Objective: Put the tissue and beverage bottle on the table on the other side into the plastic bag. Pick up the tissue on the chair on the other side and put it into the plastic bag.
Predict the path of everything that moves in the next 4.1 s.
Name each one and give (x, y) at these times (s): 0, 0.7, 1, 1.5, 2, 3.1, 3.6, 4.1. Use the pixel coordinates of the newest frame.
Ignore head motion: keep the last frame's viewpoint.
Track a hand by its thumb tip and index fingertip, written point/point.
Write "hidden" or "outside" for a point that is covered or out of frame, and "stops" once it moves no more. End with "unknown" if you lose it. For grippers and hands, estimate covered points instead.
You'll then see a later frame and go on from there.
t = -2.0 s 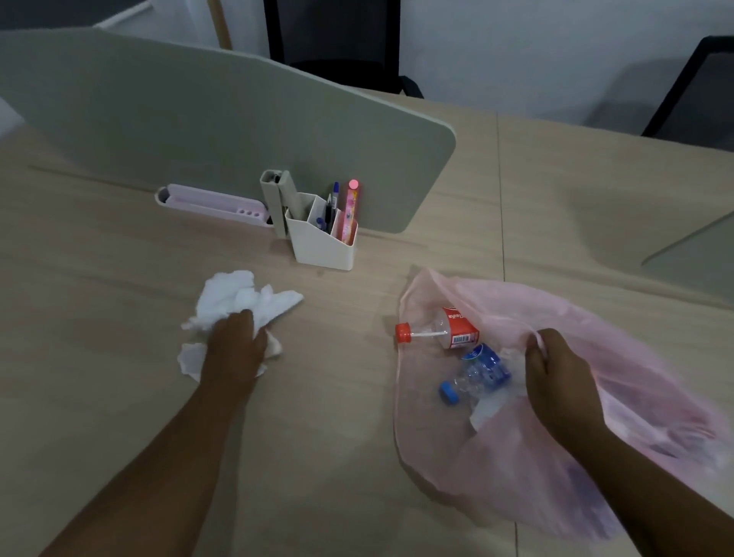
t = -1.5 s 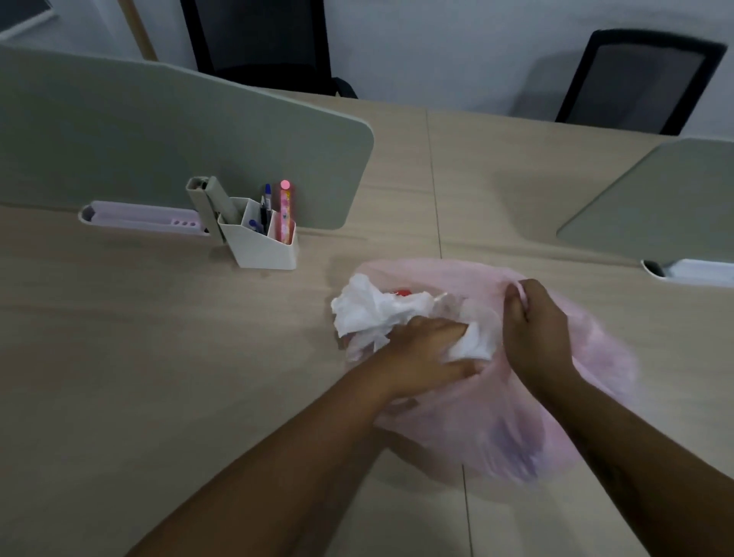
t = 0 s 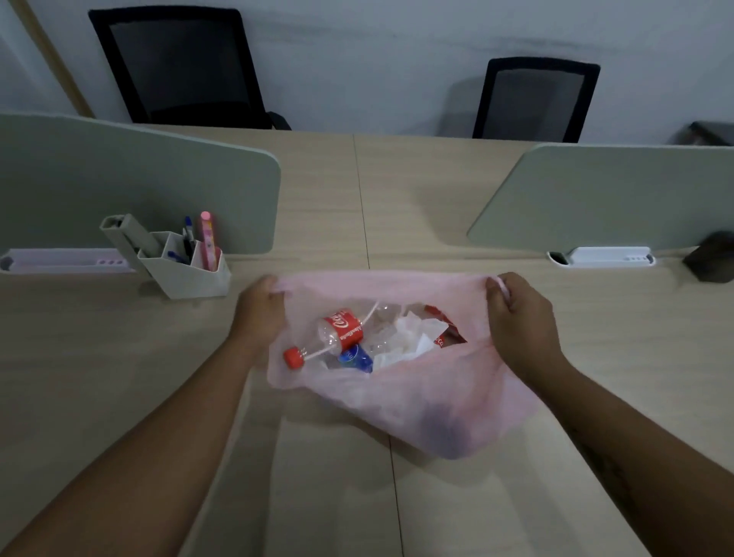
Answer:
pink plastic bag: (407, 358) (217, 329) (226, 367) stops
crumpled white tissues: (404, 339) (282, 349) hidden hidden hidden hidden hidden hidden
left hand: (275, 294)/(289, 289) (39, 319)/(70, 332) outside outside outside unknown
right hand: (500, 280)/(493, 296) (331, 310)/(320, 323) (241, 494)/(198, 480) outside outside unknown

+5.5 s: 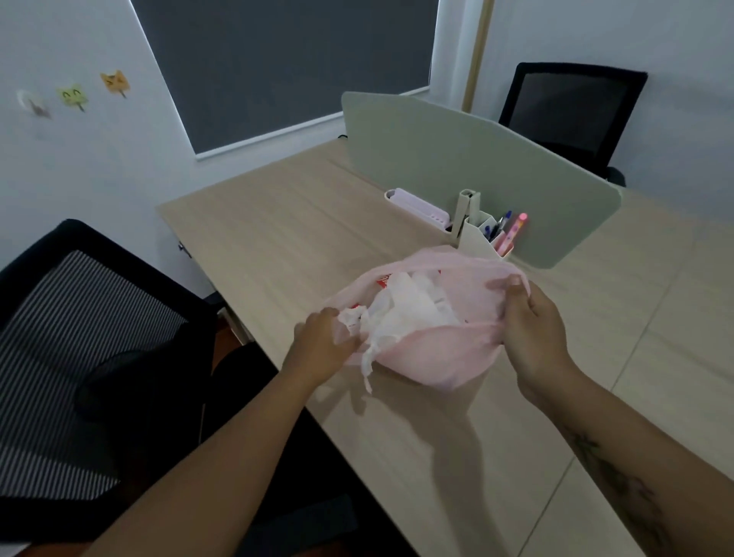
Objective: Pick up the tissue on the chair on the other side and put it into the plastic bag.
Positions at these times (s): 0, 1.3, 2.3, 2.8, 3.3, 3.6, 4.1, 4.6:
pink plastic bag: (430, 322) (430, 328) (444, 290) (417, 306) (460, 298) (457, 308) (443, 329) (444, 343)
black mesh office chair: (172, 402) (172, 402) (172, 402) (172, 402) (127, 429) (150, 442) (196, 419) (147, 347)
left hand: (365, 332)/(343, 317) (324, 311)/(322, 312) (340, 229)/(335, 246) (46, 333)/(20, 325) outside (67, 405)/(59, 360) (197, 398)/(167, 361) (341, 309)/(317, 259)
right hand: (519, 278)/(487, 284) (535, 273)/(525, 290) (642, 225)/(612, 244) (486, 262)/(471, 275) (454, 330)/(446, 329) (450, 352)/(446, 346) (511, 333)/(492, 330) (543, 336)/(536, 325)

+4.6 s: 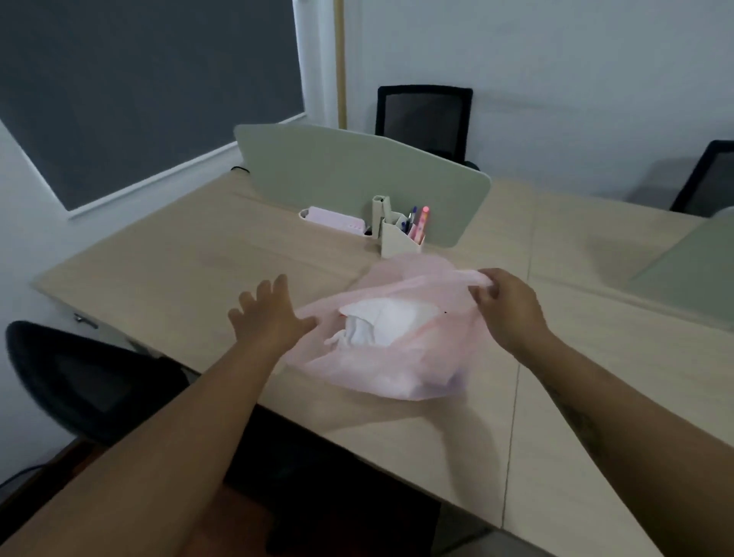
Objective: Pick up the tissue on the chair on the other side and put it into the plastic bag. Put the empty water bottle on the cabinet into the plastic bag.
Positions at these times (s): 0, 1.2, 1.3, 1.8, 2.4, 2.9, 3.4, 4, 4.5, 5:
pink plastic bag: (392, 333) (463, 315) (470, 292) (155, 72) hidden hidden hidden hidden hidden hidden
left hand: (316, 318)/(279, 280) (353, 258)/(362, 248) (358, 230)/(366, 210) outside unknown
right hand: (482, 287)/(474, 281) (651, 275)/(619, 257) (663, 238)/(631, 218) outside unknown

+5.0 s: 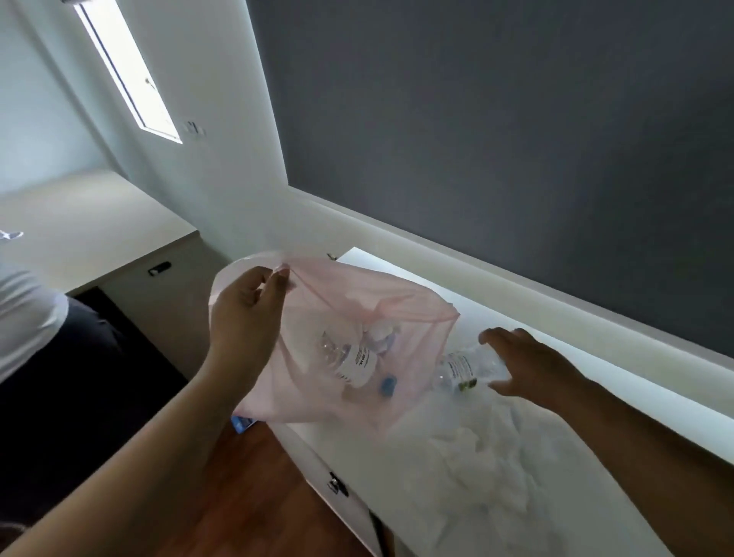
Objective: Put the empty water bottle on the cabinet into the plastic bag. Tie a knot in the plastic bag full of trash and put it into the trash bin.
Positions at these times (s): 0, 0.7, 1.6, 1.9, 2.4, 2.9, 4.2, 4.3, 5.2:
pink plastic bag: (333, 342) (335, 334) (339, 350) (338, 350) (341, 350) (347, 341) (469, 314) (457, 319) (490, 337)
clear water bottle with white label: (356, 364) hidden (376, 358) (377, 357) (378, 355) hidden hidden hidden hidden
clear water bottle with dark and white label: (470, 369) (319, 354) hidden hidden hidden (346, 425) (428, 354) (413, 367) (445, 370)
crumpled white tissues: (487, 477) (487, 477) (487, 477) (528, 439) (546, 433) hidden hidden hidden hidden
left hand: (278, 263)/(294, 283) (279, 280)/(300, 296) (343, 302)/(358, 322) (342, 295)/(359, 313) (348, 300)/(363, 315) (304, 275)/(322, 283) (324, 215)/(341, 229) (351, 204)/(363, 226) (406, 205)/(411, 213)
right hand: (487, 384)/(483, 339) (288, 377)/(306, 321) (432, 470)/(451, 413) (544, 427)/(540, 407) (561, 445)/(568, 438) (328, 358)/(333, 327) outside/(710, 257) (720, 299)/(711, 301) outside

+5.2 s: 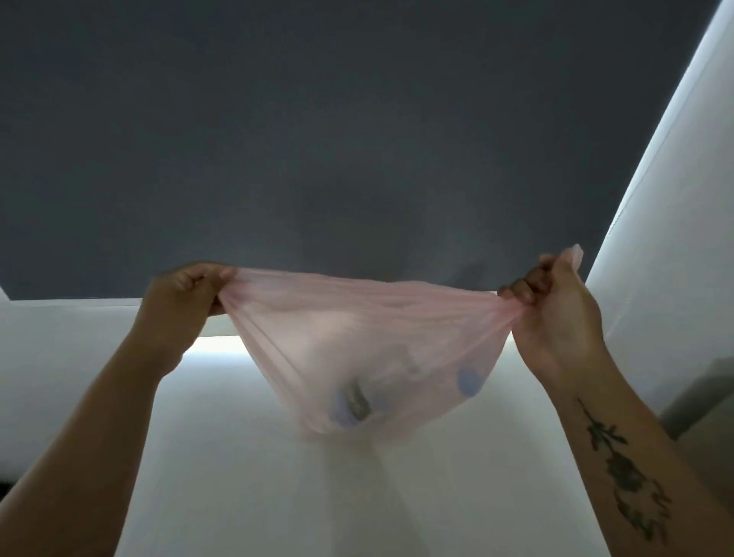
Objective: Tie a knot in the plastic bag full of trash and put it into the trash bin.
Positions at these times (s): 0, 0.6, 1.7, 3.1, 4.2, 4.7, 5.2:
pink plastic bag: (367, 350) (404, 344) (417, 342) (411, 344) (418, 340) (412, 336) (411, 334)
clear water bottle with dark and white label: (361, 396) (407, 394) (408, 394) (403, 390) (409, 370) (415, 371) (419, 370)
left hand: (231, 270)/(242, 276) (293, 274)/(305, 260) (322, 232)/(347, 247) (356, 233)/(377, 238) (354, 233)/(372, 237) (399, 229)/(408, 232) (431, 238)/(436, 250)
right hand: (562, 250)/(539, 263) (522, 243)/(511, 242) (551, 248)/(531, 265) (507, 241)/(483, 258) (505, 251)/(493, 250) (497, 217)/(460, 236) (438, 234)/(440, 243)

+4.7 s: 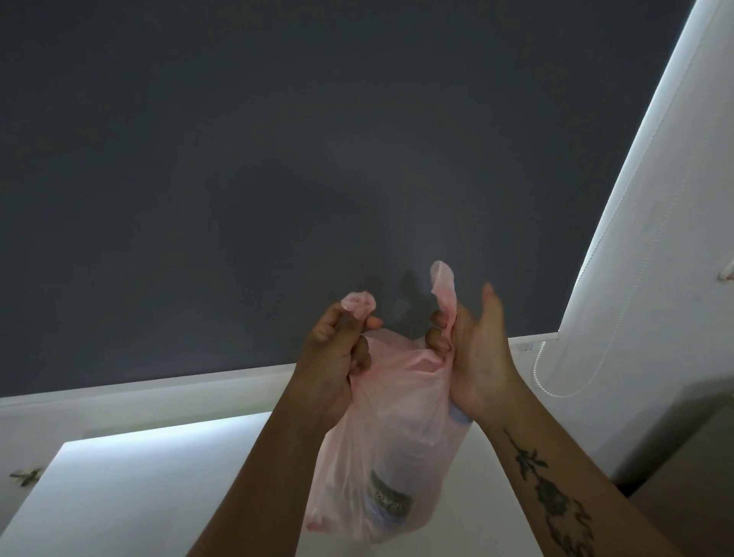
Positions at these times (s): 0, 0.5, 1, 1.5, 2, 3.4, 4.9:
pink plastic bag: (384, 442) (383, 440) (396, 440) (396, 439) (402, 442) (402, 437) (409, 439)
clear water bottle with dark and white label: (391, 494) (396, 493) (407, 489) (409, 490) (432, 497) (428, 496) (445, 492)
left hand: (360, 302)/(371, 302) (399, 313)/(406, 325) (405, 301)/(411, 310) (389, 291)/(389, 326) (421, 327)/(422, 325) (409, 321)/(380, 340) (413, 332)/(427, 340)
right hand: (474, 283)/(434, 308) (407, 305)/(409, 314) (416, 301)/(408, 290) (437, 305)/(425, 305) (452, 302)/(442, 306) (430, 347)/(424, 339) (428, 352)/(421, 341)

